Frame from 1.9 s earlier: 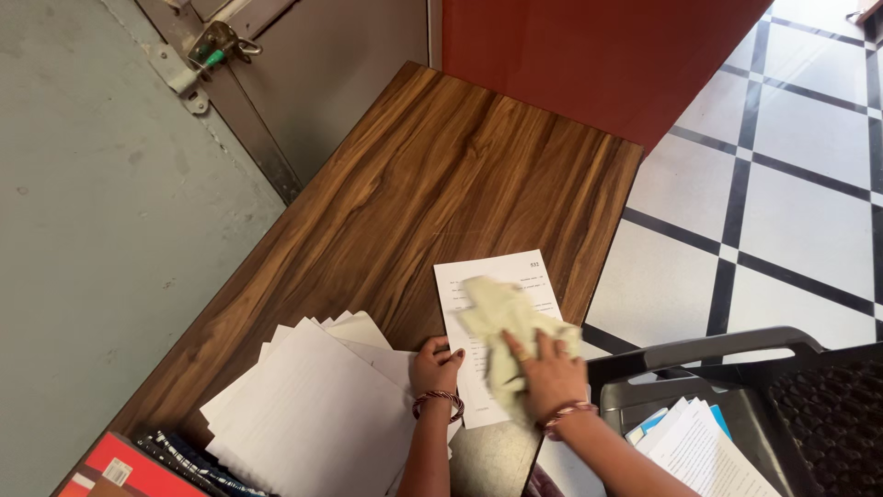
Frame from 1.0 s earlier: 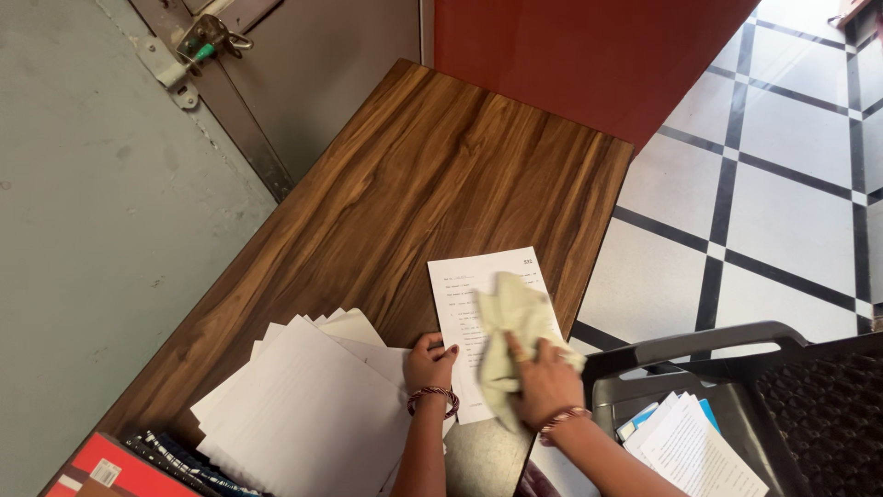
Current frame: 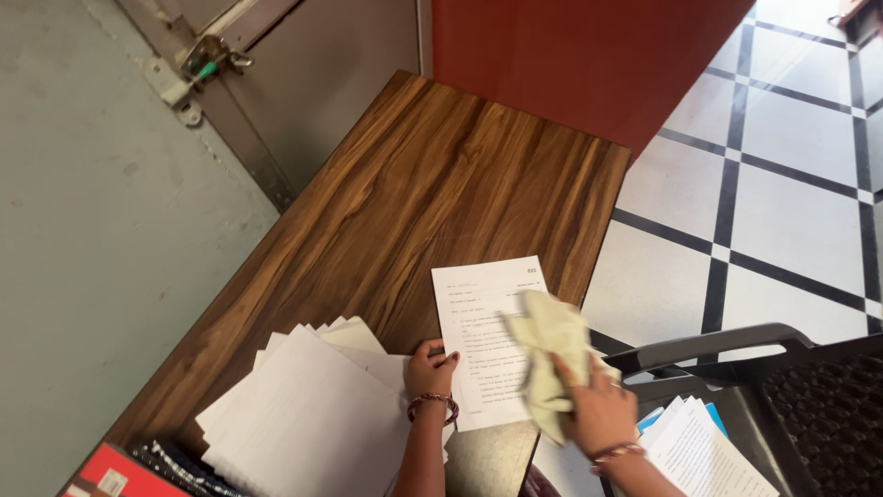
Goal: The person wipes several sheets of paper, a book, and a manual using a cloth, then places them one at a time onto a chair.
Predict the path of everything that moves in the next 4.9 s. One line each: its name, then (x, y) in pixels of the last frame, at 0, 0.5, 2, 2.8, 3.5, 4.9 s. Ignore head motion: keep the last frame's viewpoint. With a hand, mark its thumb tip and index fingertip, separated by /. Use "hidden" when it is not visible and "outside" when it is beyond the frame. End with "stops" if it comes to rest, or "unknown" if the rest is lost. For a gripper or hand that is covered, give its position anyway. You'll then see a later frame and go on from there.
pale yellow cloth: (555, 352) (651, 438) outside (726, 460) (770, 489) (472, 306)
printed white paper sheet: (494, 342) (457, 323) (305, 417) stops
printed white paper sheet: (711, 458) (711, 458) (711, 458) (719, 420) (788, 407) (529, 306)
left hand: (458, 354)/(447, 346) (413, 368)/(406, 357) (661, 461)/(660, 452) (668, 427)/(650, 410) (727, 404)/(735, 393) (439, 307)/(430, 301)
right hand: (568, 416)/(554, 354) (665, 455)/(677, 420) outside (720, 475)/(715, 446) outside (501, 367)/(475, 309)

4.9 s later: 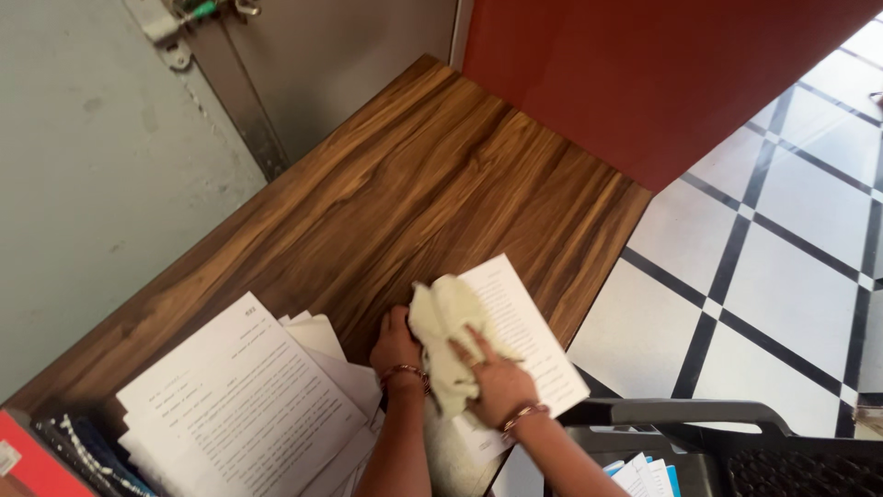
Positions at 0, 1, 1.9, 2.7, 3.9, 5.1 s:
pale yellow cloth: (450, 334) (581, 323) (583, 283) (620, 324) (442, 291) (376, 291)
printed white paper sheet: (510, 345) (479, 345) (485, 336) (489, 333) (392, 328) (409, 316)
left hand: (414, 324)/(406, 316) (407, 316)/(397, 320) (405, 314)/(397, 319) (404, 317)/(396, 312) (348, 395)/(331, 385) (355, 388)/(349, 372)
right hand: (468, 408)/(453, 339) (580, 382)/(587, 315) (561, 336)/(572, 284) (610, 362)/(627, 328) (479, 328)/(460, 265) (409, 361)/(361, 323)

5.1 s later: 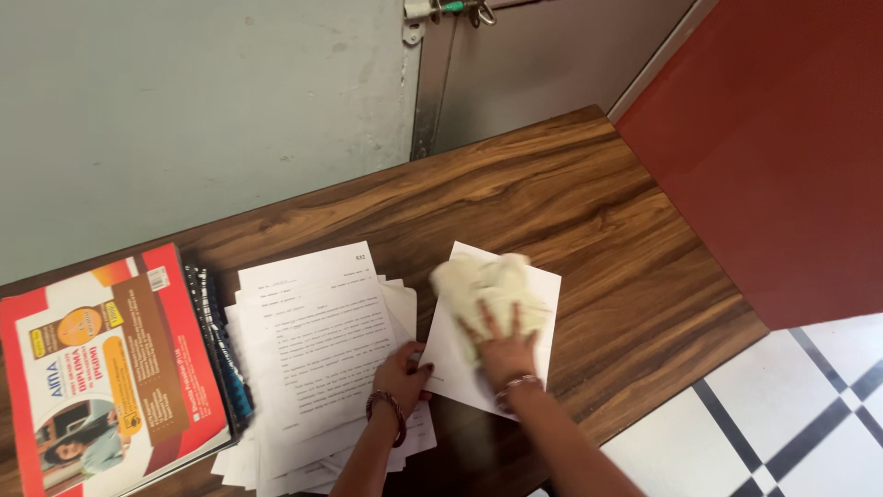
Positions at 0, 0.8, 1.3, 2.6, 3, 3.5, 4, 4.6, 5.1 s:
pale yellow cloth: (486, 293) (668, 358) (513, 399) (523, 445) outside outside outside outside outside
printed white paper sheet: (490, 331) (413, 284) (337, 337) (353, 346) (346, 339) stops
left hand: (431, 366)/(429, 350) (358, 376)/(351, 353) (297, 442)/(259, 426) (364, 454)/(340, 425) outside outside outside outside outside
right hand: (486, 368)/(459, 314) (637, 421)/(643, 361) (516, 496)/(480, 442) outside/(491, 479) outside outside outside outside outside

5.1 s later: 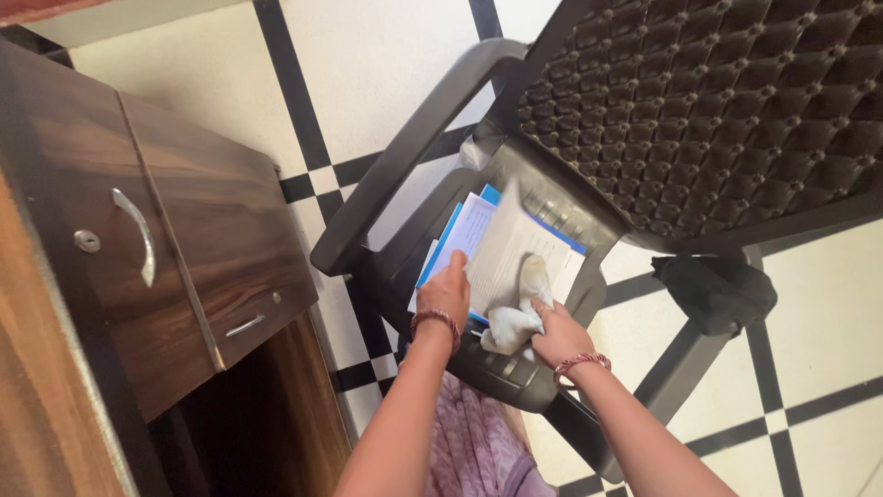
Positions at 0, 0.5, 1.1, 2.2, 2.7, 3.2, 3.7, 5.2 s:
pale yellow cloth: (521, 311) (541, 362) (425, 443) outside outside outside outside (211, 380)
printed white paper sheet: (517, 255) (523, 321) outside outside outside outside outside outside
left hand: (461, 276)/(460, 262) (418, 393)/(426, 378) outside outside outside outside outside outside
right hand: (540, 338)/(533, 299) (566, 398)/(559, 349) (478, 489)/(449, 422) outside outside outside outside (219, 384)/(169, 327)

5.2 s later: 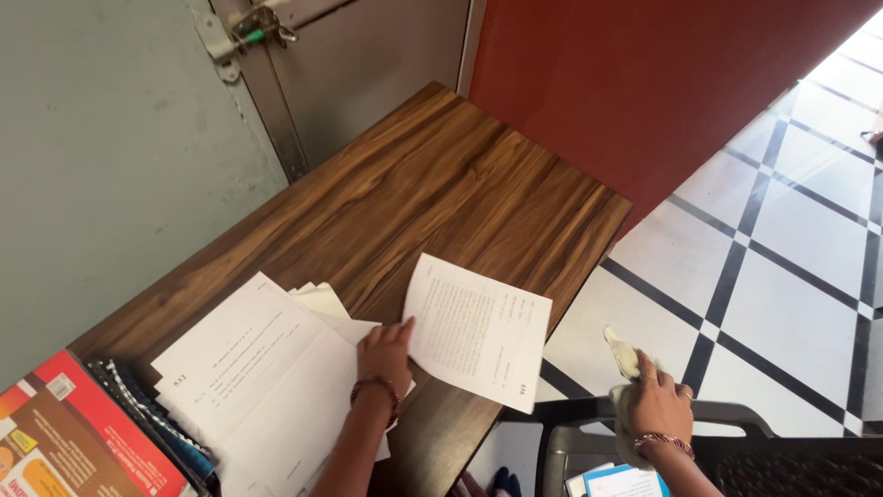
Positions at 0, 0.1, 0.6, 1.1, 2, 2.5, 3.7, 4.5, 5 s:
pale yellow cloth: (625, 380) (628, 371) (670, 344) (515, 321) (491, 292) (391, 291) (478, 331) (444, 327) (557, 344)
printed white paper sheet: (476, 331) (491, 333) (495, 302) (455, 320) (444, 309) (448, 298) (457, 303) (472, 307) (463, 315)
left hand: (398, 355)/(412, 319) (421, 338)/(433, 317) (440, 278)/(442, 275) (402, 352)/(398, 336) (400, 365)/(402, 341) (402, 367)/(403, 347) (403, 366)/(405, 344) (407, 367)/(404, 347) (401, 362)/(397, 337)
right hand: (634, 384)/(639, 351) (636, 375)/(644, 342) (688, 345)/(718, 312) (528, 320)/(532, 281) (480, 338)/(470, 298) (409, 338)/(384, 308) (487, 388)/(463, 343) (473, 375)/(446, 338) (566, 396)/(554, 360)

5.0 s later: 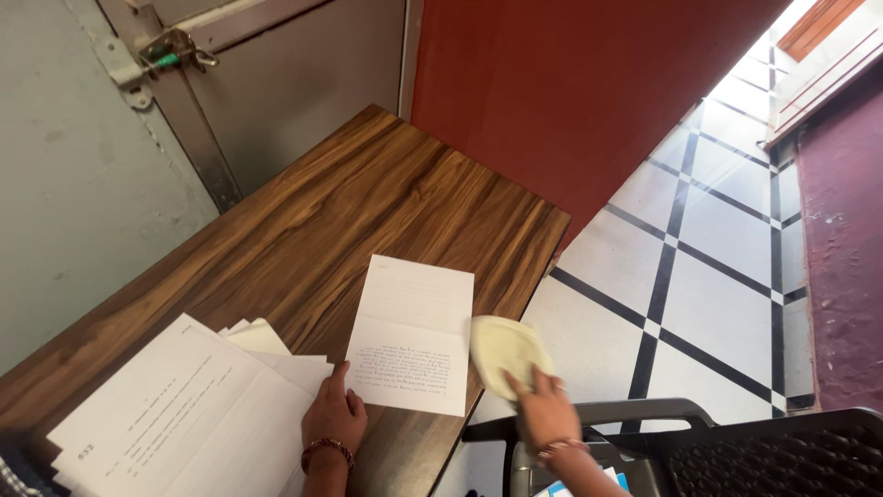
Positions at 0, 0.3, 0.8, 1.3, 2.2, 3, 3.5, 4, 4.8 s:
pale yellow cloth: (508, 355) (572, 397) (550, 375) (464, 346) (262, 413) (317, 467) (609, 489) outside outside
printed white paper sheet: (411, 335) (406, 335) (325, 325) (221, 414) (224, 422) (199, 417) (175, 387) (175, 387) hidden
left hand: (350, 393)/(344, 367) (354, 376)/(335, 363) (248, 395)/(243, 384) outside outside outside outside/(458, 482) outside outside/(566, 488)
right hand: (521, 405)/(506, 370) (580, 433)/(576, 401) (577, 416)/(560, 380) (479, 391)/(474, 353) (328, 443)/(277, 420) outside/(336, 473) outside outside outside

